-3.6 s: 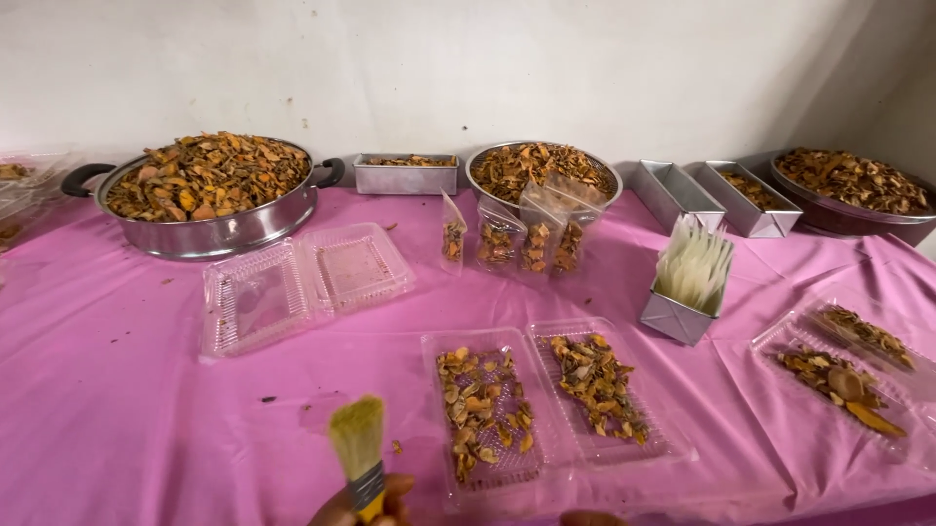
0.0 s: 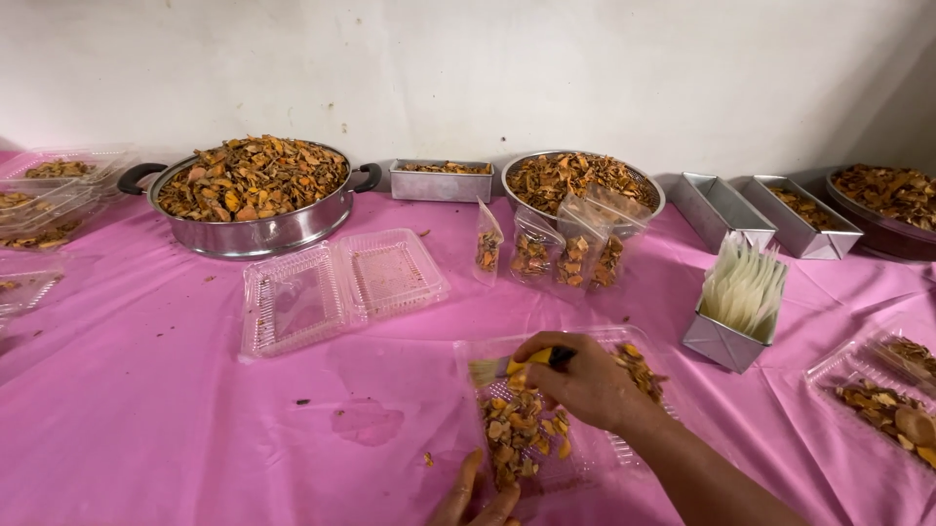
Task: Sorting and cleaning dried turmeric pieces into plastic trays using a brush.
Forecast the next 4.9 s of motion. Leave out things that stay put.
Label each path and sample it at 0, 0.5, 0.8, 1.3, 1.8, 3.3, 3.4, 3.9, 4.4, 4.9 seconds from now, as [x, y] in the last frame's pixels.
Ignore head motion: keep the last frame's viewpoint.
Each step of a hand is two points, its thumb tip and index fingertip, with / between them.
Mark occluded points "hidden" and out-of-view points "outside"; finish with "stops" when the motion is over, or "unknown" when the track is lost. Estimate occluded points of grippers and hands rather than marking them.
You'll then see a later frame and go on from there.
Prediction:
yellow-handled paintbrush: [535, 359] [582, 364] [577, 365] [555, 350] [540, 339] [675, 402] [686, 411] [659, 416] [674, 425] [678, 421]
left hand: [508, 523]/[513, 489] [523, 504]/[474, 448] [521, 511]/[479, 446] [522, 507]/[479, 457] outside/[522, 493] [461, 381]/[473, 382] [467, 383]/[475, 382] [480, 385]/[489, 371] [537, 420]/[550, 399] [577, 414]/[576, 425]
right hand: [531, 371]/[519, 369] [582, 348]/[583, 373] [573, 354]/[576, 372] [559, 332]/[555, 356] [546, 344]/[534, 345] [687, 409]/[664, 399] [697, 416]/[673, 403] [656, 463]/[650, 421] [668, 465]/[664, 424] [675, 468]/[668, 423]

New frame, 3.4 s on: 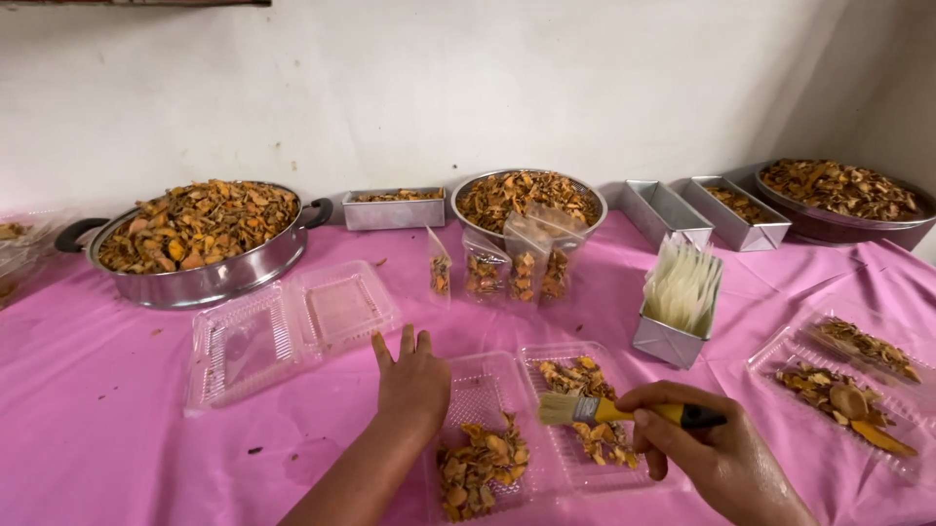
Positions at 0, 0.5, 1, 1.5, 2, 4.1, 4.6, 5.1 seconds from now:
yellow-handled paintbrush: [629, 412] [613, 418] [629, 426] [632, 421] [640, 424] [608, 434] stops
dried turmeric slice: hidden hidden hidden hidden hidden [495, 366] [509, 358] [488, 333]
left hand: [424, 409]/[432, 407] [438, 409]/[447, 393] [498, 437]/[510, 414] [533, 427]/[534, 438] [543, 457]/[543, 466] [496, 369]/[498, 366] [505, 359]/[505, 339] [485, 340]/[482, 319]
right hand: [637, 416]/[616, 406] [613, 466]/[604, 425] [626, 467]/[619, 426] [633, 469]/[623, 424] [639, 465]/[629, 424] unknown

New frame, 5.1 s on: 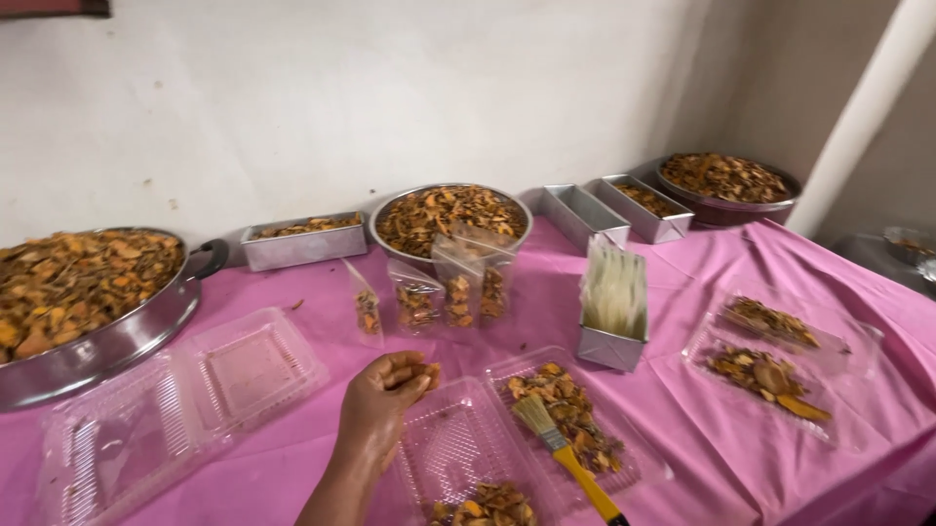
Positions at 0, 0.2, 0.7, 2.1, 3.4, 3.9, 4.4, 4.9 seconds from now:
yellow-handled paintbrush: [575, 468] [575, 468] [561, 402] [535, 315] [537, 315] [501, 364] [519, 346] [522, 336]
dried turmeric slice: [431, 376] [414, 375] [399, 367] [429, 398] [424, 404] stops
left hand: [429, 384]/[423, 360] [429, 379]/[424, 357] [420, 371]/[413, 353] [446, 396]/[450, 386] [480, 503]/[489, 477] [486, 489]/[486, 486] [475, 469]/[502, 461] [482, 469]/[496, 445]
right hand: outside [557, 518]/[537, 482] [549, 417]/[531, 406] [523, 312]/[510, 315] [524, 312]/[509, 318] [490, 373]/[491, 379] [506, 352]/[501, 356] [510, 337]/[502, 345]

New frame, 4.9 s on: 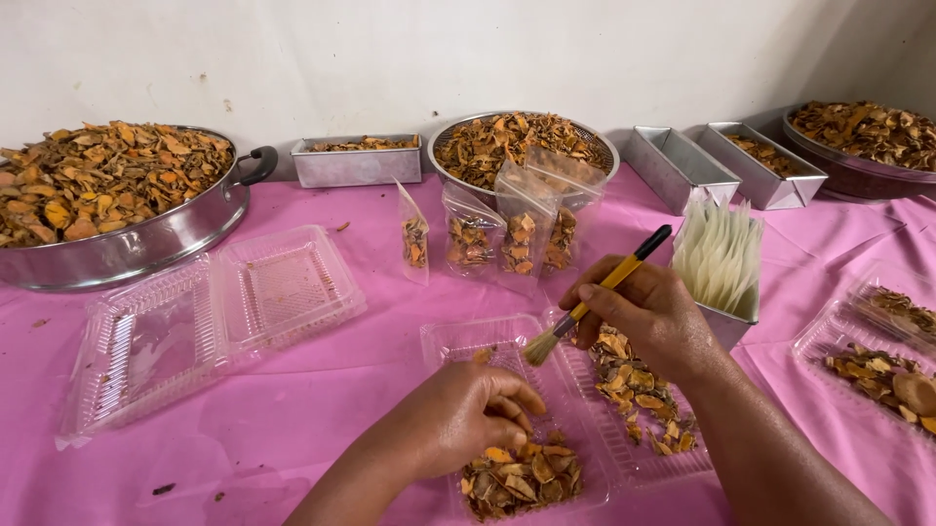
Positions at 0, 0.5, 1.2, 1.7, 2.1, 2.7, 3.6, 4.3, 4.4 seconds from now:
yellow-handled paintbrush: [597, 294] [587, 315] [624, 277] [626, 277] [590, 319] [608, 298] [616, 289] [631, 283] [643, 285]
dried turmeric slice: hidden hidden hidden hidden hidden hidden hidden [540, 394] [530, 375]
left hand: [525, 441]/[544, 416] [486, 331]/[479, 313] [509, 370]/[535, 356] [523, 416]/[541, 422] [494, 358]/[488, 327] [491, 363]/[510, 336] [565, 482]/[572, 467] [541, 397]/[544, 395] [529, 375]/[533, 377]
right hand: [582, 292]/[569, 301] [566, 319]/[549, 310] [599, 278]/[587, 275] [602, 279]/[594, 278] [567, 327]/[561, 323] [582, 301]/[568, 294] [591, 292]/[578, 286] [611, 283]/[603, 287] [626, 285]/[612, 289]

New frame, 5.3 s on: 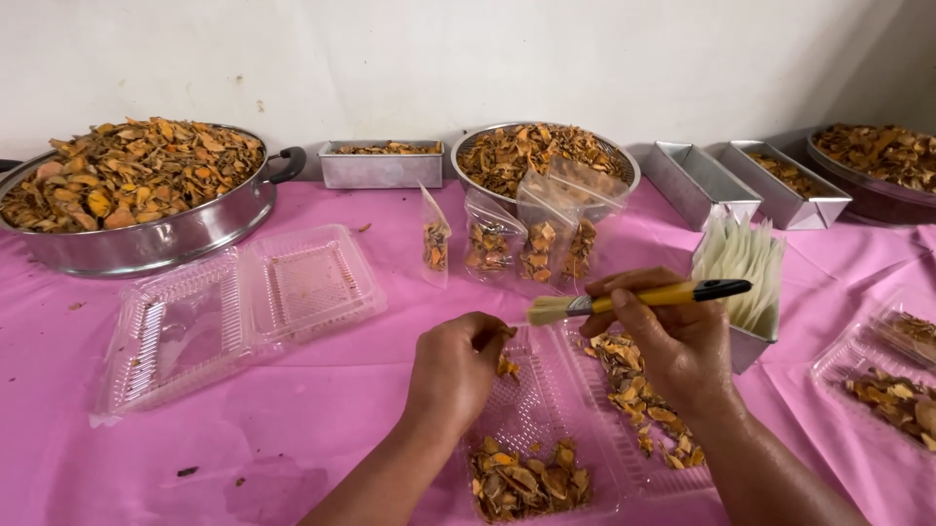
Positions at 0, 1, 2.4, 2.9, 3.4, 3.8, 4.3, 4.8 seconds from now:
yellow-handled paintbrush: [638, 298] [646, 293] [622, 288] [659, 271] [662, 271] [657, 274] [653, 294] [618, 322]
dried turmeric slice: hidden hidden [527, 334] [511, 363] [513, 363] [513, 363] hidden hidden
dried turmeric slice: hidden hidden hidden hidden hidden hidden [546, 369] [519, 352]
left hand: [507, 341]/[512, 332] [556, 490]/[574, 505] [513, 335]/[513, 303] [493, 361]/[503, 351] [563, 479]/[548, 472] [551, 465]/[541, 482] [547, 378]/[543, 370] [524, 355]/[527, 346]
right hand: [608, 294]/[598, 292] [622, 292]/[606, 286] [631, 275]/[623, 291] [652, 261]/[637, 277] [651, 262]/[640, 278] [650, 264]/[634, 277] [659, 290]/[636, 294] [606, 330]/[584, 328]

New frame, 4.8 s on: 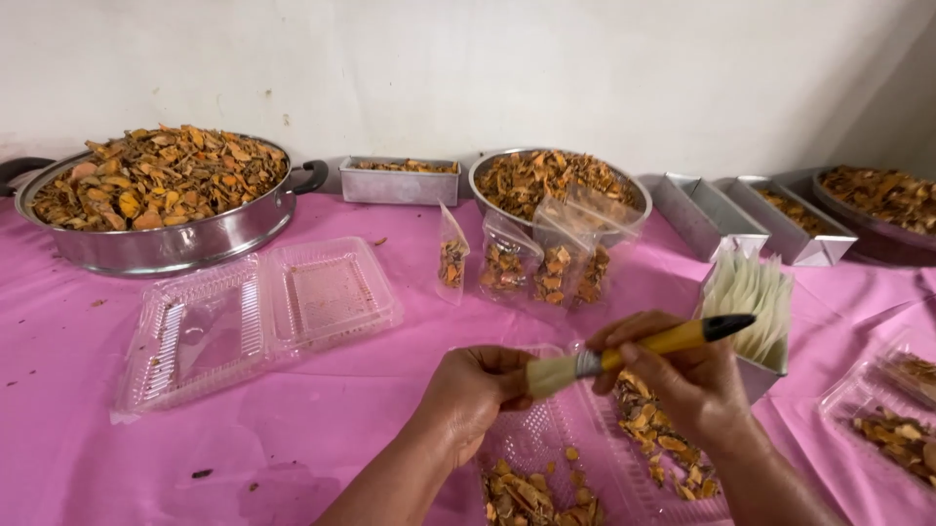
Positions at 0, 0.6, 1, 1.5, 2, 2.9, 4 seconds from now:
yellow-handled paintbrush: [639, 349] [671, 312] [682, 310] [683, 314] [680, 314] [653, 326] [672, 322]
dried turmeric slice: [535, 374] [508, 356] hidden hidden hidden hidden hidden
left hand: [539, 377]/[543, 368] [503, 368]/[516, 364] [522, 422]/[569, 413] [560, 469]/[560, 479] [565, 495]/[564, 493] [527, 352]/[519, 344] [519, 462]/[530, 484]
right hand: [627, 356]/[605, 353] [651, 308]/[637, 307] [661, 303]/[648, 302] [659, 311]/[648, 308] [654, 312]/[646, 309] [632, 324]/[616, 322] [643, 316]/[630, 316]

